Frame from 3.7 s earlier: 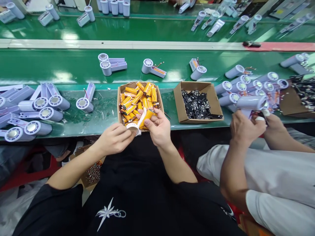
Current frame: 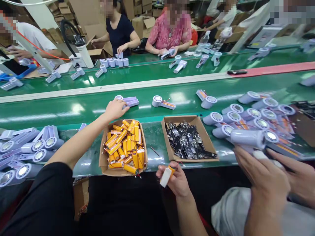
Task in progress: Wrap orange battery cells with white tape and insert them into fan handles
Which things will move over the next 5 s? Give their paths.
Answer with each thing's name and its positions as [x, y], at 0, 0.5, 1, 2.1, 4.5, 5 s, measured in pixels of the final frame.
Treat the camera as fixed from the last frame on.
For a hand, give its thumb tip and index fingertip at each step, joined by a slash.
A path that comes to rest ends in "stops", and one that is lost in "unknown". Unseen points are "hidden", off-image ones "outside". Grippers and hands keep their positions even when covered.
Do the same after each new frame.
orange battery cell: [168, 174] [157, 150] [145, 122] [145, 109] hidden hidden
lavender fan housing: [127, 103] [131, 114] [131, 112] [141, 111] hidden [158, 119]
left hand: [128, 108]/[127, 107] [130, 112]/[132, 114] [133, 113]/[135, 112] [141, 108]/[143, 107] outside outside

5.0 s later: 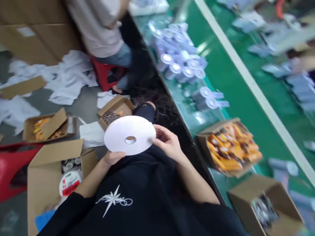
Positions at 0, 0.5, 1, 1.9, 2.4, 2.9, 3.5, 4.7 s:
large white tape roll: [130, 136] [165, 138] [163, 139] [168, 141] [169, 142] stops
left hand: [123, 151]/[124, 132] [172, 136]/[170, 134] [170, 138]/[166, 138] [170, 138]/[165, 140] [171, 139]/[165, 140] [171, 140]/[165, 141] [170, 140]/[165, 141] [172, 141]/[166, 144]
right hand: [153, 141]/[151, 124] [175, 141]/[173, 137] [175, 139]/[171, 142] [176, 140]/[174, 143] [177, 141]/[175, 143] [177, 143]/[176, 145] stops

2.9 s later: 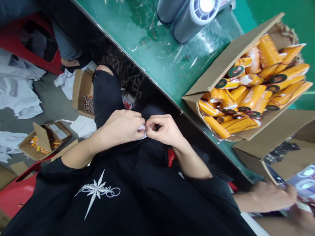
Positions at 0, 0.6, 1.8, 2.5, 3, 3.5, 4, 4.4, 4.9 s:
large white tape roll: [140, 132] [140, 132] [140, 132] [124, 132] [132, 170] [140, 154] [136, 122] [110, 126] [155, 133]
left hand: [141, 127]/[136, 129] [141, 127]/[137, 129] [142, 129]/[138, 132] [122, 132]/[128, 123] [130, 167]/[131, 148] [117, 158]/[99, 127] [112, 105]/[82, 95] [124, 110]/[120, 94] [147, 126]/[165, 98]
right hand: [148, 130]/[148, 132] [147, 130]/[146, 131] [147, 131]/[147, 132] [174, 128]/[174, 134] [238, 135]/[235, 124] [169, 185]/[166, 154] [182, 147]/[173, 145] [175, 144]/[163, 143] [207, 130]/[201, 125]

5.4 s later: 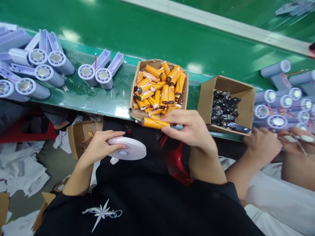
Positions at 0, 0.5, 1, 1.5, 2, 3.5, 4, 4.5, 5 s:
large white tape roll: [126, 148] [131, 154] [134, 154] [133, 157] [141, 106] [143, 88] stops
orange battery cell: [155, 123] [142, 144] [150, 143] [166, 144] [197, 147] [201, 156] [238, 68] [167, 30] [165, 46]
lavender fan housing: [108, 73] [108, 73] [108, 73] [108, 73] [108, 73] [109, 69] [140, 18] [154, 42] [158, 46]
left hand: [128, 144]/[126, 133] [134, 150]/[134, 138] [141, 149]/[143, 138] [138, 151]/[136, 146] [157, 80]/[146, 70] [108, 81]/[107, 73] [132, 42]/[138, 40] [156, 38]/[155, 46] [162, 40]/[160, 46]
right hand: [157, 127]/[153, 124] [148, 149]/[145, 146] [147, 150]/[148, 149] unknown

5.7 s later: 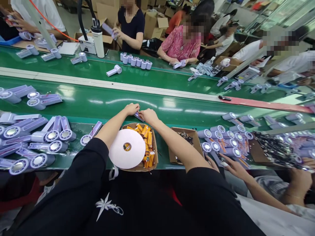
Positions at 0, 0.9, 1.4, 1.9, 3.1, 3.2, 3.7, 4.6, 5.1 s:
large white tape roll: [127, 148] [126, 147] [127, 152] [120, 143] [125, 147] [129, 148] [139, 154] [132, 152] [130, 149]
orange battery cell: [141, 115] [173, 126] stops
orange battery cell: hidden [152, 161] [151, 156] [154, 152] [154, 150] [157, 144] [216, 127] [175, 146] [156, 154]
lavender fan housing: [137, 115] [166, 122] stops
left hand: [140, 112]/[138, 110] [109, 156]/[127, 149] [114, 164]/[125, 154] [117, 162]/[118, 146] [111, 155]/[127, 152] [115, 156]/[129, 151] [127, 169]/[139, 157] [143, 155]/[143, 155] [94, 141]/[91, 137]
right hand: [137, 116]/[139, 114] [146, 161]/[146, 151] [153, 157]/[152, 153] [155, 149]/[155, 139] [150, 152]/[146, 138] [152, 148]/[150, 134] [196, 127]/[201, 122] [141, 157]/[134, 155] [154, 158]/[155, 146]

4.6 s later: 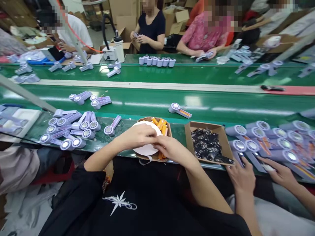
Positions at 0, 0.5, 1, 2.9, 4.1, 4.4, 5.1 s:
large white tape roll: [146, 139] [145, 137] [145, 137] [145, 137] [124, 121] [127, 124] [132, 132]
orange battery cell: [190, 133] [169, 142] [170, 124] hidden [170, 105] stops
lavender fan housing: [112, 127] [113, 126] [140, 109] hidden [165, 103] stops
left hand: [156, 141]/[156, 142] [115, 131]/[112, 128] [136, 111]/[140, 110] unknown
right hand: [154, 145]/[148, 143] [168, 145]/[169, 136] [167, 127]/[170, 116] [148, 108]/[149, 107] [133, 162]/[141, 170] [152, 151]/[149, 147] [156, 128]/[155, 126]

